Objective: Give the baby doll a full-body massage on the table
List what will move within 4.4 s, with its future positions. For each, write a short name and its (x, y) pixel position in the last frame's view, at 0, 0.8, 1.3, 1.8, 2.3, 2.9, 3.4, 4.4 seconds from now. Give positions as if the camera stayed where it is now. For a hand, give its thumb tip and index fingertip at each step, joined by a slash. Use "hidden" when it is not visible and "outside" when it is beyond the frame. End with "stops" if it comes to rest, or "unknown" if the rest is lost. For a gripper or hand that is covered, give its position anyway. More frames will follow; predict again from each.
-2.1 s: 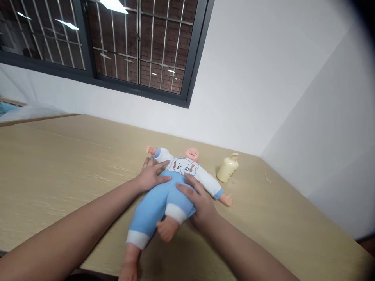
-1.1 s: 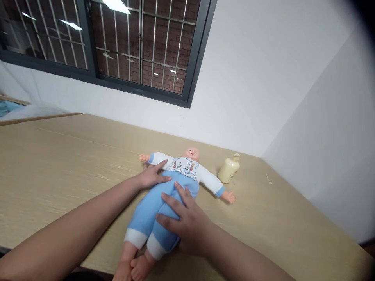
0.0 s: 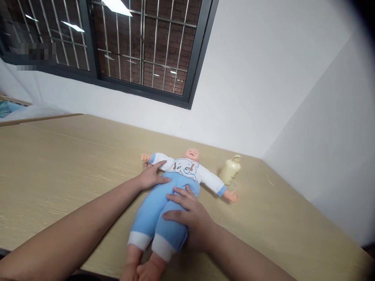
left hand: (171, 181)/(166, 162) (174, 181)/(179, 168) (172, 182)/(169, 165) (170, 180)/(166, 164) (175, 183)/(180, 169) (170, 181)/(167, 166) (173, 181)/(176, 169) (170, 180)/(167, 167)
right hand: (177, 234)/(165, 218) (188, 193)/(185, 180) (178, 221)/(170, 208) (185, 217)/(173, 199) (188, 191)/(189, 177) (183, 233)/(162, 211) (187, 193)/(186, 180) (181, 217)/(168, 204)

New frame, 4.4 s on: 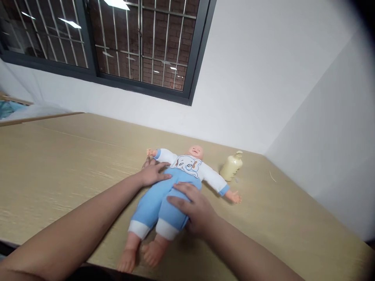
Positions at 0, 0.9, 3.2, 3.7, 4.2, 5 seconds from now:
baby doll in blue overalls: (180, 178) (181, 177) (164, 175) (181, 179) (181, 181) (182, 183)
right hand: (182, 212)/(169, 199) (193, 201)/(186, 182) (199, 184)/(181, 193) unknown

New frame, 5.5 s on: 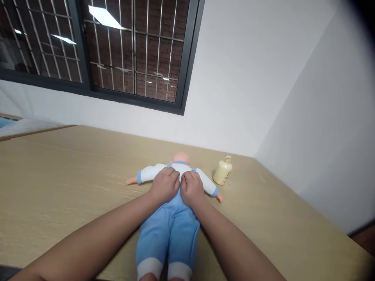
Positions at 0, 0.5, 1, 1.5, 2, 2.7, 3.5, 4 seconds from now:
left hand: (177, 177)/(176, 181) (177, 178)/(175, 183) (176, 178)/(175, 182) (177, 176)/(178, 175) (179, 177)/(179, 172) (179, 177)/(179, 169) (180, 177)/(180, 170) (176, 175)/(177, 168)
right hand: (184, 177)/(183, 181) (182, 177)/(183, 183) (181, 179)/(182, 183) (184, 179)/(181, 175) (183, 176)/(182, 173) stops

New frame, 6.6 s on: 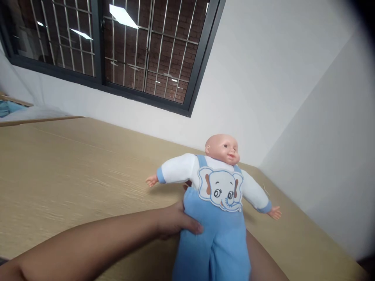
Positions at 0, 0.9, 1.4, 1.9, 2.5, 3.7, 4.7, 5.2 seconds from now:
baby doll in blue overalls: (216, 215) (227, 278) outside stops
left hand: (202, 233)/(213, 207) outside/(228, 244) outside/(212, 271) outside/(209, 272) stops

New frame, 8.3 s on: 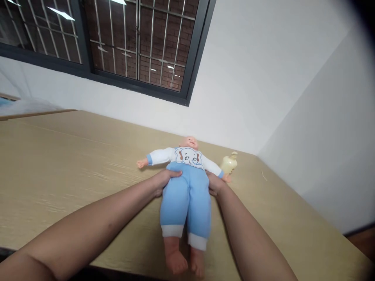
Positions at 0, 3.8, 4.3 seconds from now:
baby doll in blue overalls: (187, 172) (186, 174) (180, 186)
left hand: (184, 172)/(186, 172) (190, 132)/(192, 132) (181, 148)/(178, 146)
right hand: (194, 172)/(190, 170) (225, 132)/(216, 126) unknown

